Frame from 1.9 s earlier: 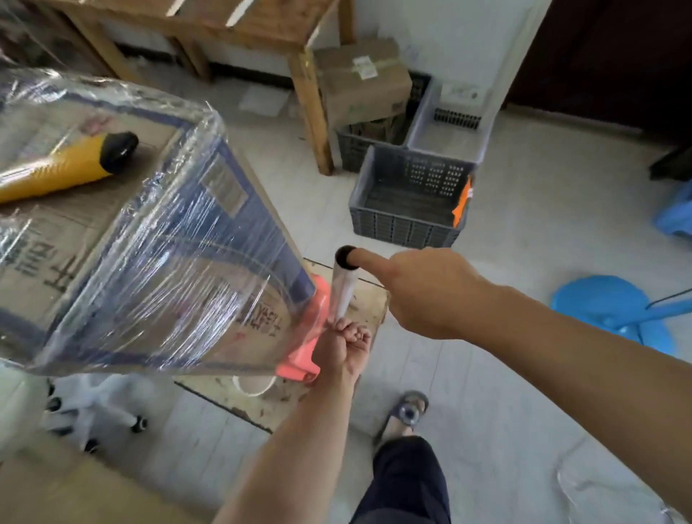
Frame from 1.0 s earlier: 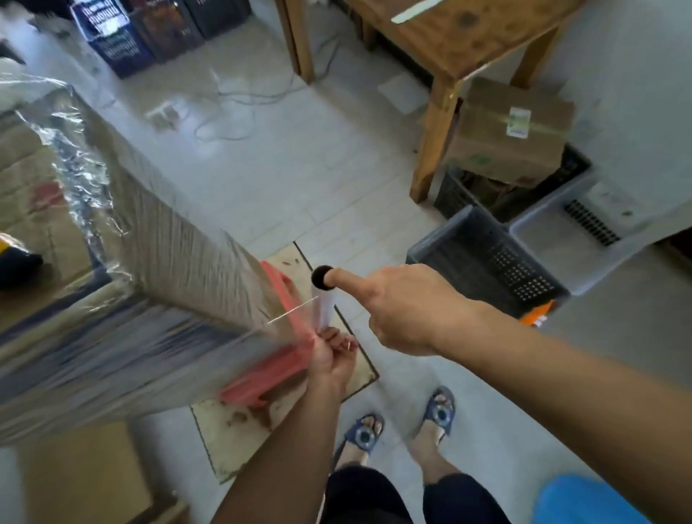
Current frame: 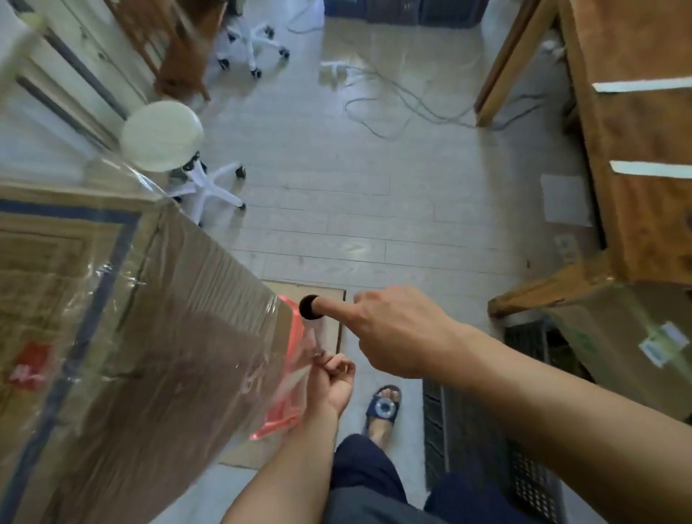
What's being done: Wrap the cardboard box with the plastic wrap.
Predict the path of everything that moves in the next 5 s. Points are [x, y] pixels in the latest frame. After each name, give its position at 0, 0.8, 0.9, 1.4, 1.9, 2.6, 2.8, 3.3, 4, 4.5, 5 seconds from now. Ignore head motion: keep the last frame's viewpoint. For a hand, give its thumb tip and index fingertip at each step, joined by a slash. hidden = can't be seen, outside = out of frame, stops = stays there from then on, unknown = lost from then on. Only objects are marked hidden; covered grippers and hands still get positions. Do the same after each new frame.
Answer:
roll of clear plastic wrap: [314, 327] [265, 246] [259, 240] [194, 223] [139, 247] [89, 329] [79, 349] [56, 398] [86, 482] [125, 497] [180, 501]
left hand: [331, 350]/[320, 354] [312, 268]/[305, 275] [307, 260]/[300, 266] [238, 246]/[237, 239] [191, 254]/[192, 253] [153, 316]/[145, 311] [140, 329]/[134, 323] [119, 376]/[112, 369] [114, 450]/[137, 434] [148, 461]/[143, 457] [195, 487]/[184, 485]
right hand: [356, 313]/[301, 282] [269, 170]/[213, 178] [258, 164]/[201, 172] [171, 156]/[118, 177] [80, 185]/[51, 219] outside outside outside outside outside outside

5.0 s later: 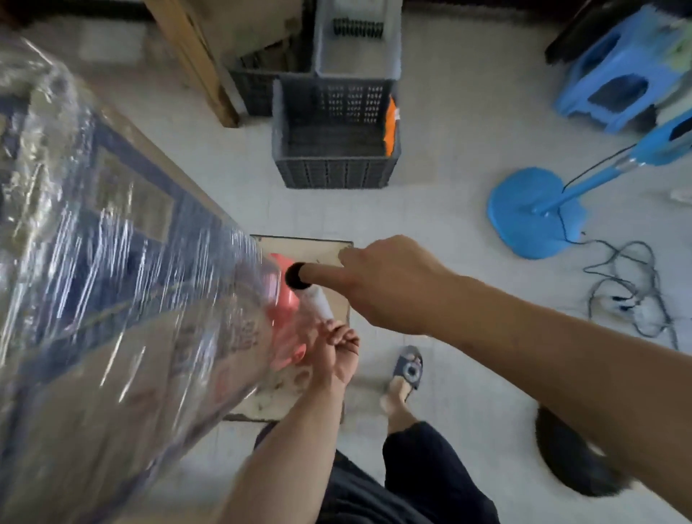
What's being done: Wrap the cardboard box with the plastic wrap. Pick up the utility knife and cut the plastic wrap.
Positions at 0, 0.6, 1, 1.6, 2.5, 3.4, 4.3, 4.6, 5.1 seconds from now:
roll of clear plastic wrap: [311, 296] [292, 244] [273, 215] [255, 190] [266, 175] [274, 163] [278, 164] [275, 166] [273, 172]
yellow utility knife: hidden hidden outside outside outside outside [166, 275] [239, 284] [256, 296]
left hand: [332, 318]/[329, 326] [324, 268]/[327, 272] [312, 235]/[313, 239] [295, 207]/[290, 208] [275, 279]/[282, 268] outside [289, 194]/[234, 155] [364, 214]/[286, 212] [323, 291]/[334, 275]
right hand: [355, 268]/[286, 250] [308, 198]/[245, 200] [279, 151]/[221, 164] [254, 155]/[234, 149] [250, 151]/[244, 138] [248, 150]/[238, 142] [244, 148]/[234, 145] [244, 148]/[234, 145] [241, 153]/[228, 150]

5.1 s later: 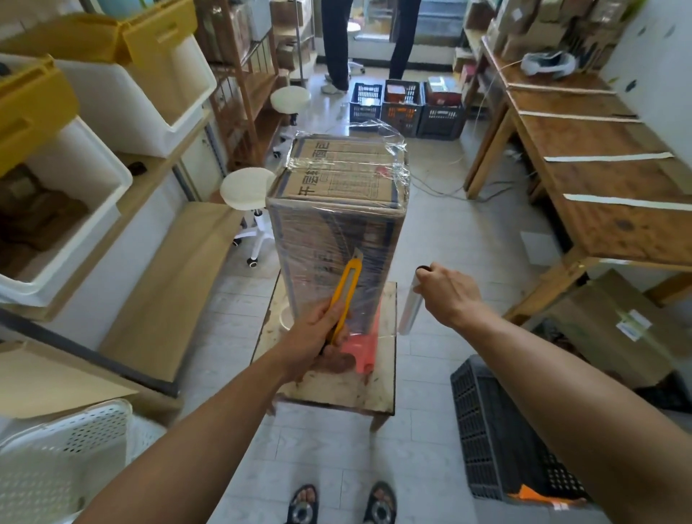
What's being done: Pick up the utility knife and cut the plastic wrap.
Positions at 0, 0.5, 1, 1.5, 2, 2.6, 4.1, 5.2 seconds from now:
roll of clear plastic wrap: [413, 303] [412, 302] [417, 307] [421, 313] [424, 316] [423, 318] [424, 313] [426, 302]
yellow utility knife: [345, 296] [357, 326] [388, 316] [399, 311] [400, 338] [398, 347] [405, 334] [397, 356]
left hand: [342, 301]/[351, 316] [362, 324]/[352, 344] [395, 327]/[396, 331] [408, 319]/[411, 330] [411, 348]/[413, 359] [402, 341]/[418, 347] [416, 334]/[420, 350] [408, 356]/[410, 366]
right hand: [418, 284]/[420, 279] [421, 282]/[421, 280] [423, 287]/[427, 286] [427, 295]/[434, 293] [434, 297]/[437, 297] [434, 295]/[436, 295] [427, 290]/[435, 292] [434, 281]/[443, 284]

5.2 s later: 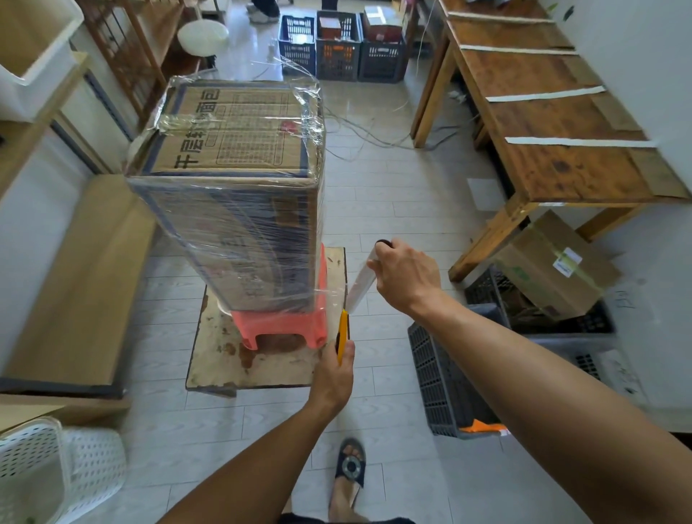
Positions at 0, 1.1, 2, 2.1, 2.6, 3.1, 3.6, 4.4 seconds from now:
roll of clear plastic wrap: [363, 280] [366, 285] [366, 286] [365, 285] [371, 277] [374, 278] [414, 265] [331, 318]
yellow utility knife: [343, 334] [349, 328] [348, 324] [349, 322] [342, 347] [353, 330] [352, 358] [287, 349]
left hand: [350, 338]/[354, 348] [355, 330]/[362, 345] [356, 326]/[362, 333] [358, 323]/[362, 334] [348, 351]/[349, 350] [358, 330]/[362, 340] [361, 358]/[365, 371] [291, 354]/[283, 375]
right hand: [369, 255]/[381, 257] [372, 268]/[384, 268] [365, 257]/[379, 262] [362, 257]/[377, 262] [371, 246]/[387, 252] [378, 249]/[394, 254] [412, 242]/[426, 245] [339, 308]/[340, 313]

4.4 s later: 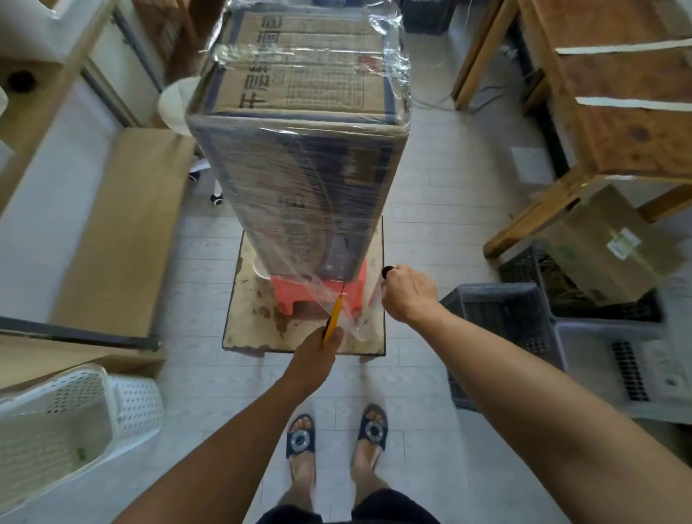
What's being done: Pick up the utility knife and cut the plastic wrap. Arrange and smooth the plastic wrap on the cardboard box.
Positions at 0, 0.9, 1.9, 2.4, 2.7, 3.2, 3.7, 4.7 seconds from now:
yellow utility knife: [333, 319] [337, 307] [354, 174] [309, 68] [310, 68] [274, 78] stops
left hand: [340, 325]/[331, 346] [348, 310]/[344, 327] [338, 202]/[332, 180] [298, 80]/[284, 60] [307, 80]/[282, 49] [205, 152]/[178, 103] [274, 273]/[281, 269] [264, 292]/[258, 290]
right hand: [390, 279]/[391, 285] [391, 290]/[389, 270] [395, 162]/[382, 184] [350, 86]/[349, 78] [336, 106]/[332, 76] [284, 248]/[284, 220] [302, 289]/[296, 275] [308, 298]/[303, 308]

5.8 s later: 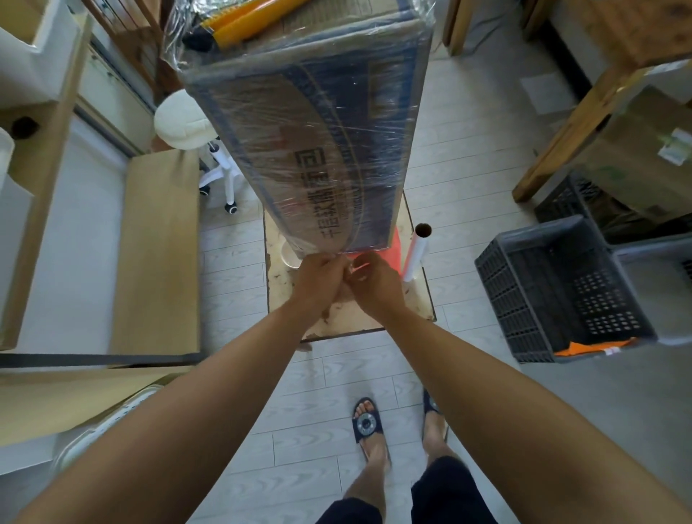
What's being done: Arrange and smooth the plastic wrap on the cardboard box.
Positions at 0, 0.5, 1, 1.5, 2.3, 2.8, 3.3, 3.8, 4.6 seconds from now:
roll of clear plastic wrap: [415, 253] [415, 253] [415, 253] [415, 253] [415, 253] [415, 253] [415, 253] [415, 253] [452, 229]
left hand: [345, 264]/[348, 273] [338, 246]/[335, 262] [379, 242]/[373, 246] [372, 241]/[373, 241] [339, 239]/[349, 231] [360, 221]/[362, 216] [418, 227]/[416, 221] [411, 217]/[413, 189] [419, 220]/[409, 178]
right hand: [342, 269]/[353, 266] [392, 268]/[392, 271] [389, 256]/[394, 248] [404, 245]/[403, 244] [413, 215]/[413, 217] [405, 196]/[404, 197] [411, 194]/[412, 200] [431, 208]/[424, 208] [468, 204]/[471, 214]

